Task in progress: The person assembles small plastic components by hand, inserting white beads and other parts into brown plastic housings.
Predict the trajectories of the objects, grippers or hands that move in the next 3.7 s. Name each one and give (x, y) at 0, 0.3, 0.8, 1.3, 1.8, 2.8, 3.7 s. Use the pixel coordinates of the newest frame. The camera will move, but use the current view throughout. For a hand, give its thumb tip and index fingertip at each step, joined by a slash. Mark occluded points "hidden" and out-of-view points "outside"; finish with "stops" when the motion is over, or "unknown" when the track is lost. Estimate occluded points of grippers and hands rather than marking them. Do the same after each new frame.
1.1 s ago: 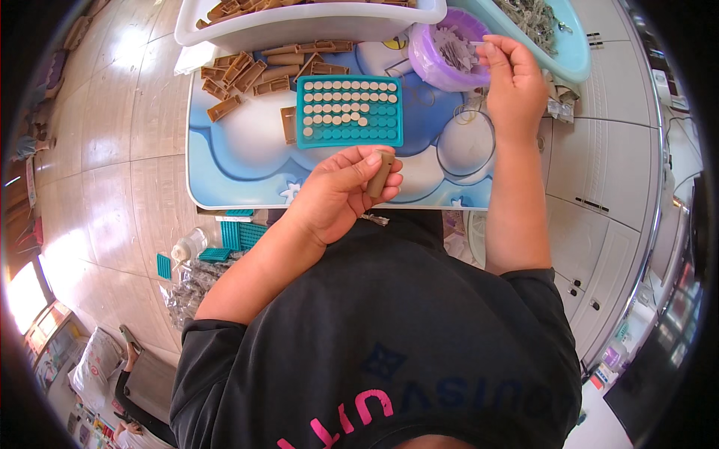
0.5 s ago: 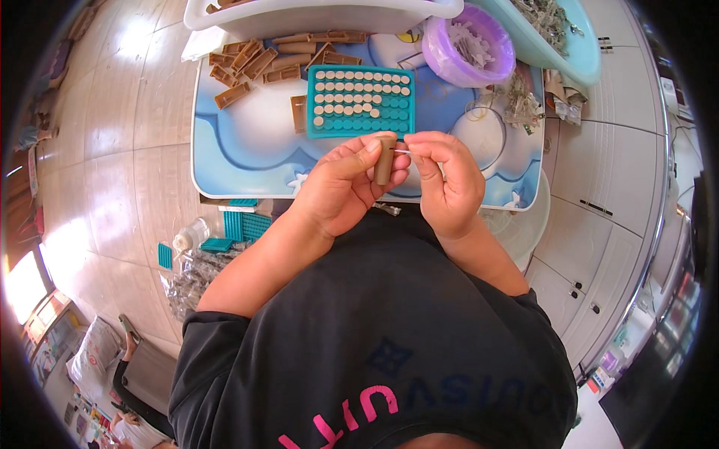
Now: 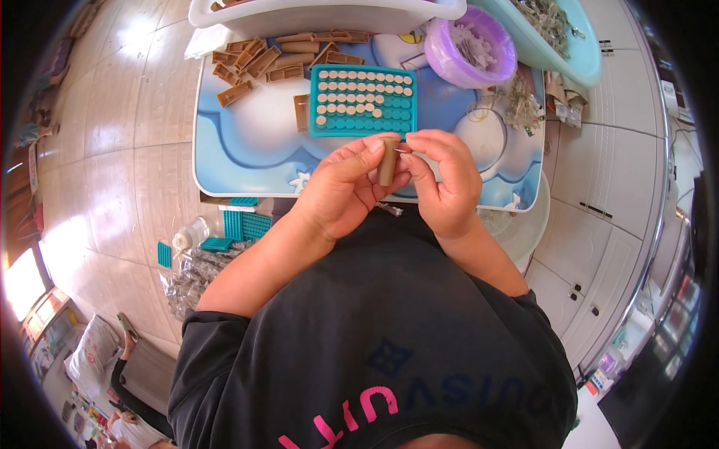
brown plastic housing: (388, 162) (390, 163) (398, 180) (537, 230) hidden hidden hidden
brown plastic housing: (284, 73) (284, 73) (284, 73) (284, 73) (284, 73) (312, 148) hidden
left hand: (376, 138)/(402, 142) (381, 139)/(405, 144) (392, 153)/(410, 167) (227, 75)/(223, 64) (270, 68)/(264, 59) (303, 123)/(322, 117) (405, 151)/(420, 155)
right hand: (407, 155)/(414, 148) (406, 152)/(412, 149) (420, 166)/(414, 150) (549, 217)/(542, 217) (563, 182)/(565, 179) (482, 101)/(497, 93) (429, 181)/(435, 181)

